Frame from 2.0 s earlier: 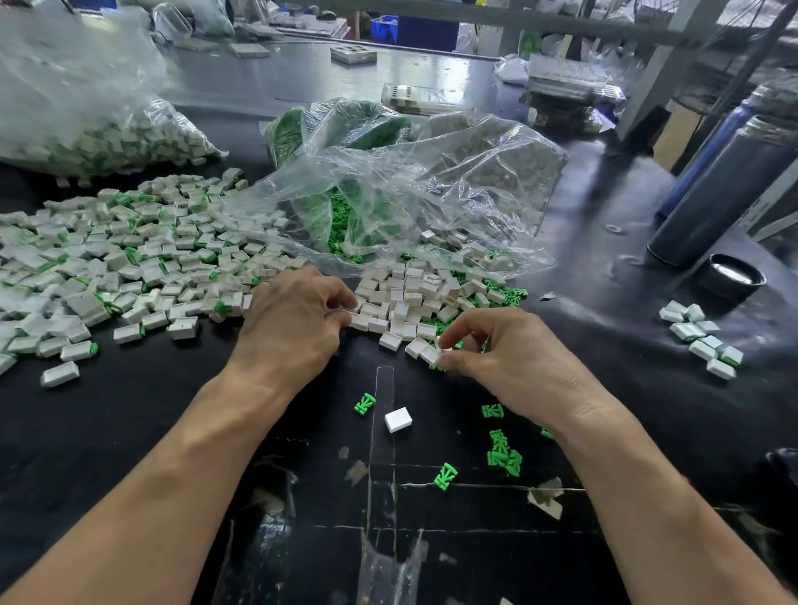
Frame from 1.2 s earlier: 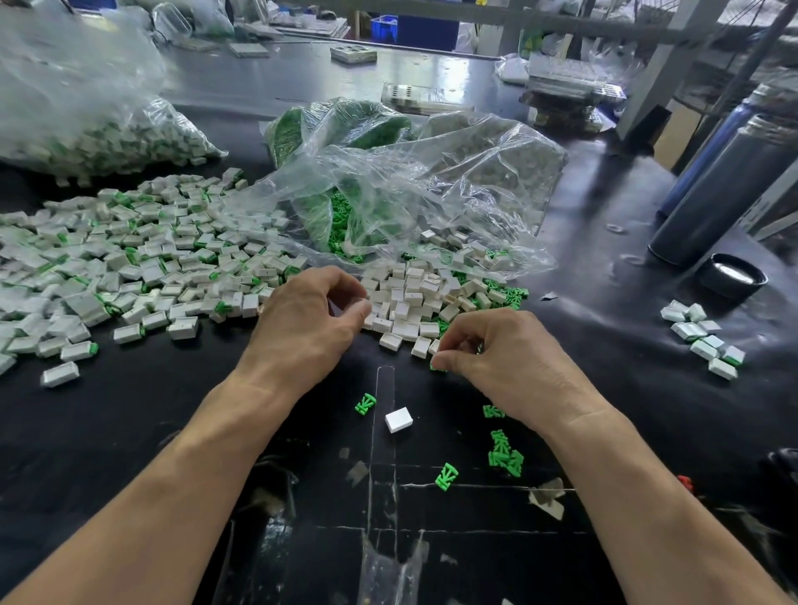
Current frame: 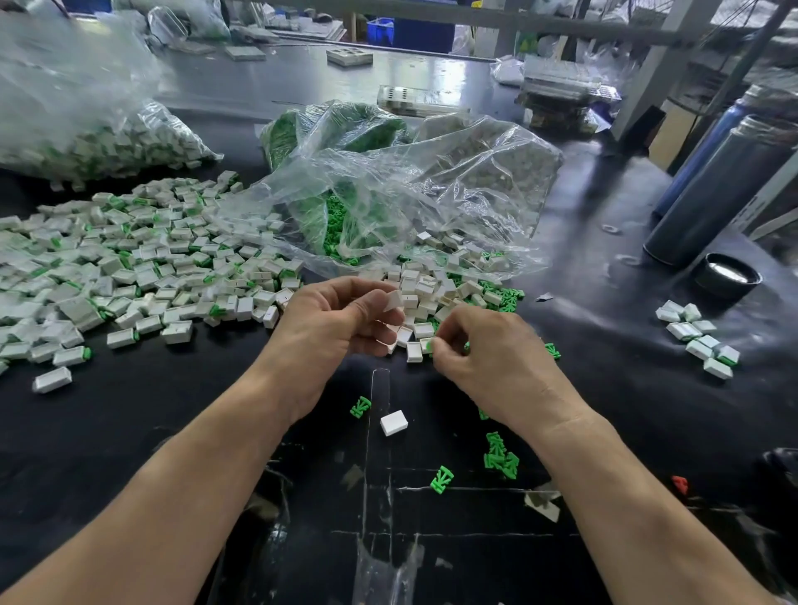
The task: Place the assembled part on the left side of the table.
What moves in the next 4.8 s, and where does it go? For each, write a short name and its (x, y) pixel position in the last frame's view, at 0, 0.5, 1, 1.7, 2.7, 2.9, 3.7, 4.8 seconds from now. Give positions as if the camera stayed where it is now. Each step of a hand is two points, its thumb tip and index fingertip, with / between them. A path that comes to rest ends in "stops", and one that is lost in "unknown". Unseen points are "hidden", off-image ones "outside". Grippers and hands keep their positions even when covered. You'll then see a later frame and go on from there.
white plastic housing: (391, 301) (397, 312) (410, 320) (414, 317) (408, 330) (408, 333) (410, 329) (437, 321)
green plastic clip: (429, 337) (429, 309) (422, 307) (423, 313) (413, 326) (411, 329) (414, 326) (443, 317)
left hand: (383, 297)/(395, 296) (406, 321)/(403, 310) (416, 328)/(413, 324) (423, 325)/(418, 320) (397, 339)/(410, 332) (403, 340)/(414, 335) (403, 340)/(407, 337) (448, 324)/(443, 320)
right hand: (431, 336)/(436, 341) (432, 312)/(436, 301) (426, 310)/(429, 295) (426, 315)/(429, 303) (418, 331)/(415, 330) (415, 334)/(411, 334) (417, 330)/(416, 333) (451, 294)/(408, 328)

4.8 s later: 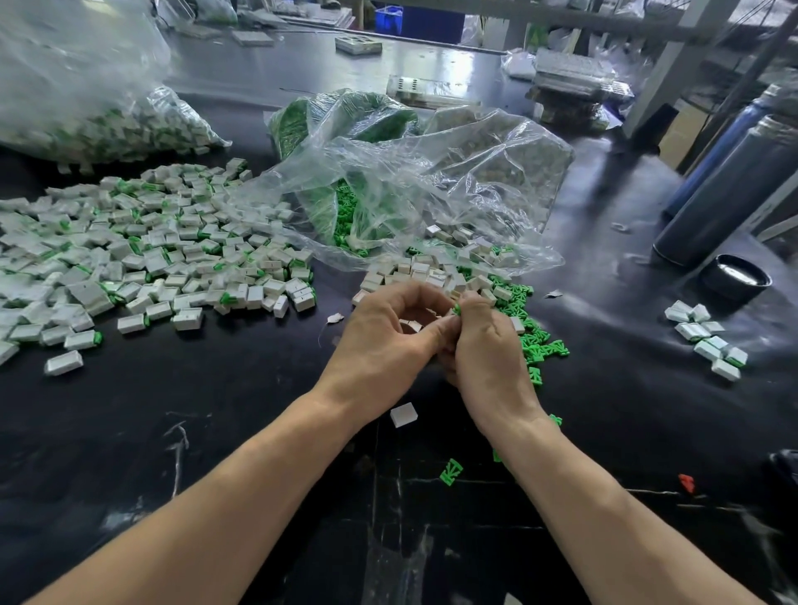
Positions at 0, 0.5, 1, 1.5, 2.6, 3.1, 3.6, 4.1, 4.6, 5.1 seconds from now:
white plastic housing: (450, 314) (447, 314) (435, 302) hidden hidden hidden hidden hidden hidden hidden
green plastic clip: (456, 311) (451, 309) (439, 297) hidden hidden hidden hidden hidden hidden hidden
white plastic housing: (424, 346) (424, 346) (424, 346) (424, 346) (424, 346) (422, 343) (426, 326) (431, 305) (418, 307) (428, 309)
green plastic clip: hidden hidden hidden hidden (463, 353) (463, 353) (453, 329) (441, 302) (435, 306) (437, 300)
left hand: (461, 318)/(456, 314) (459, 319)/(454, 317) (443, 306)/(437, 305) (362, 284)/(361, 282) (360, 294)/(363, 286) (436, 349)/(433, 338) (435, 340)/(431, 335) (435, 302)/(426, 297) (433, 318)/(417, 301) (433, 311)/(433, 295)
right hand: (465, 288)/(420, 321) (466, 298)/(422, 325) (466, 276)/(442, 327) (452, 277)/(462, 345) (462, 287)/(460, 326) (457, 328)/(474, 342) (451, 342)/(466, 348) (444, 301)/(445, 299) (440, 306)/(444, 299) (445, 299)/(448, 297)

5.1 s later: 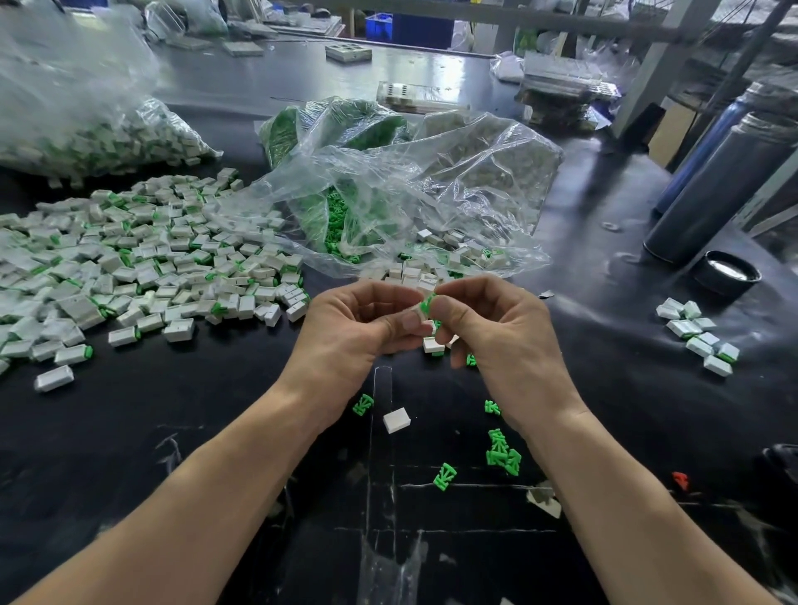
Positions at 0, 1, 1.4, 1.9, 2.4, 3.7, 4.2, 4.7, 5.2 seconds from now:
white plastic housing: (416, 314) (408, 317) (411, 317) (408, 317) (416, 308) (438, 322) (430, 303) (417, 315) hidden
green plastic clip: (426, 304) (418, 317) (417, 317) (414, 317) (423, 309) hidden (436, 300) (363, 290) (304, 282)
left hand: (423, 316)/(422, 300) (418, 323)/(416, 311) (415, 322)/(413, 315) (412, 325)/(413, 318) (419, 316)/(416, 308) (447, 324)/(444, 323) (436, 309)/(428, 306) (432, 325)/(421, 306) (306, 283)/(299, 273)
right hand: (434, 303)/(438, 301) (421, 321)/(426, 326) (421, 316)/(424, 320) (418, 319)/(420, 323) (443, 300)/(429, 309) (459, 297)/(410, 327) (464, 274)/(418, 338) (428, 298)/(422, 319) (449, 298)/(442, 301)

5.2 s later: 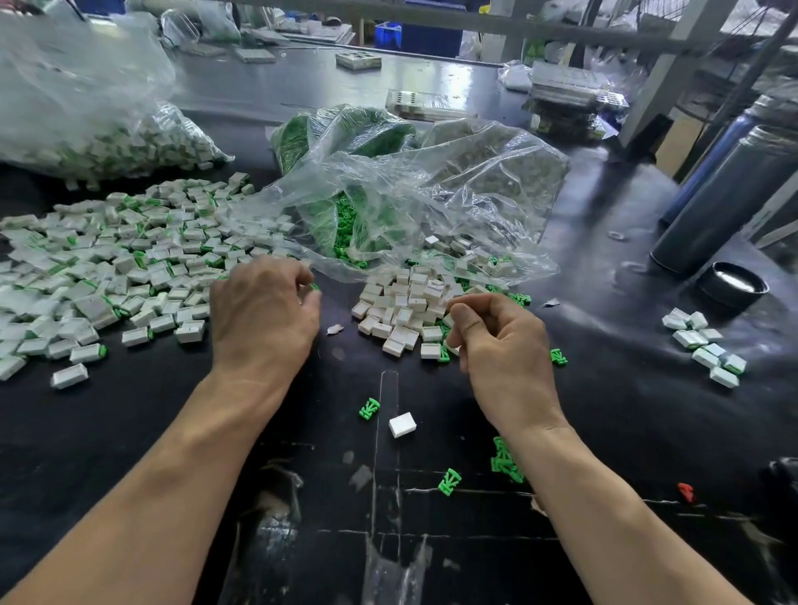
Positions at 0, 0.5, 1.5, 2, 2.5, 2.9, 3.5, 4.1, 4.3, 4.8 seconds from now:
white plastic housing: (393, 348) (393, 348) (390, 349) (410, 324) (422, 323) stops
green plastic clip: hidden hidden hidden (445, 309) (430, 313) (423, 320) (428, 312) (424, 320) stops
left hand: (315, 287)/(309, 277) (355, 300)/(353, 297) (418, 352)/(383, 346) (417, 336)/(420, 312) (434, 342)/(429, 321) (427, 331)/(417, 323) (419, 321)/(423, 306) (415, 325)/(417, 321) stops
right hand: (456, 305)/(449, 307) (487, 279)/(469, 313) (431, 343)/(436, 339) (455, 295)/(451, 306) (439, 301)/(435, 307) (431, 313)/(426, 315) (428, 314)/(434, 313) (425, 324)/(427, 326) stops

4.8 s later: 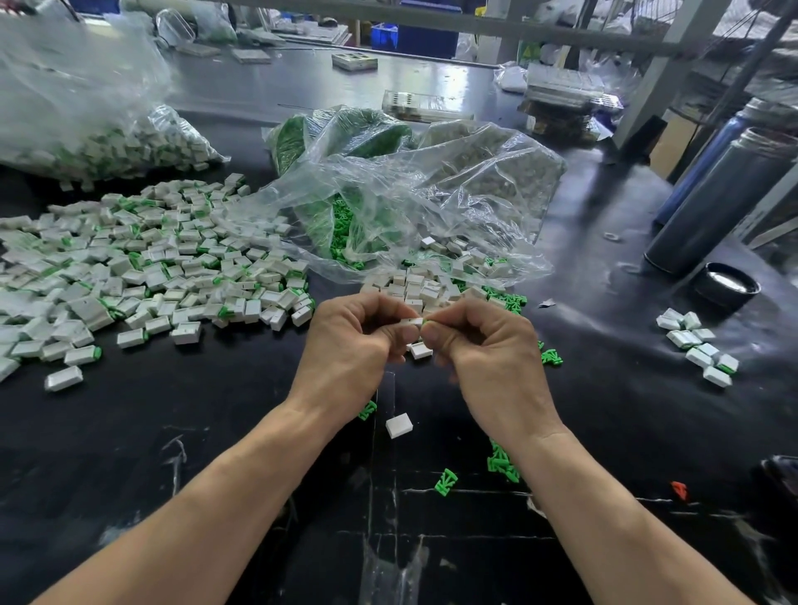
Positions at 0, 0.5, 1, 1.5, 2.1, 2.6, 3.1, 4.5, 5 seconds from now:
white plastic housing: (415, 323) (423, 320) (450, 322) (448, 326) (441, 318) hidden hidden hidden hidden
green plastic clip: (423, 323) (431, 319) (457, 320) (452, 323) (447, 314) hidden hidden hidden hidden
left hand: (414, 330)/(414, 325) (422, 323)/(423, 310) (450, 325)/(447, 323) (453, 332)/(449, 329) (447, 321)/(443, 319) (351, 303)/(351, 302) (303, 290)/(298, 273) (403, 312)/(406, 300) (403, 298)/(405, 286)
right hand: (420, 329)/(424, 330) (440, 305)/(429, 325) (464, 283)/(425, 351) (464, 308)/(426, 352) (470, 285)/(421, 346) (439, 301)/(444, 358) (457, 297)/(456, 358) (463, 333)/(466, 337) (460, 340)/(466, 335)

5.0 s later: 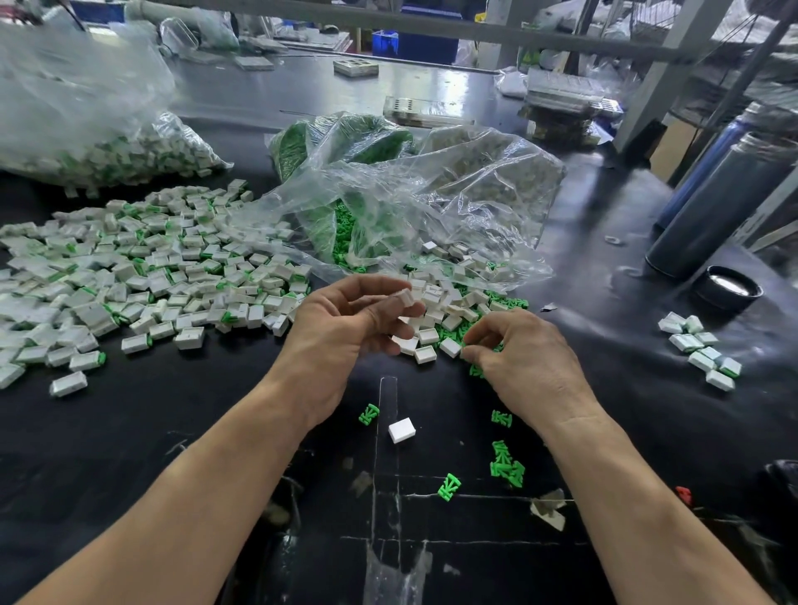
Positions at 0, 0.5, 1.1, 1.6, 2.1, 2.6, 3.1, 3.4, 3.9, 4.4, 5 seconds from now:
white plastic housing: (407, 298) (411, 306) (421, 315) (424, 320) (425, 324) (425, 319) (424, 320) (422, 322) (424, 326) (421, 328) (418, 330)
green plastic clip: hidden hidden (453, 305) (433, 314) (435, 320) (435, 312) (434, 318) (431, 319) (431, 321) (428, 323) (425, 326)
left hand: (405, 303)/(407, 291) (413, 310)/(413, 303) (418, 319)/(419, 310) (424, 322)/(423, 317) (422, 326)/(422, 320) (421, 319)/(420, 312) (420, 324)/(420, 316) (421, 324)/(421, 318) (424, 330)/(423, 325) (419, 330)/(420, 322) (414, 336)/(418, 325)
right hand: (461, 344)/(467, 340) (466, 332)/(470, 338) (457, 309)/(453, 301) (433, 321)/(436, 309) (439, 320)/(441, 315) (440, 317)/(444, 312) (438, 318)/(441, 298) (434, 322)/(437, 309) (431, 324)/(435, 308) (429, 330)/(429, 319) (425, 335)/(425, 331)

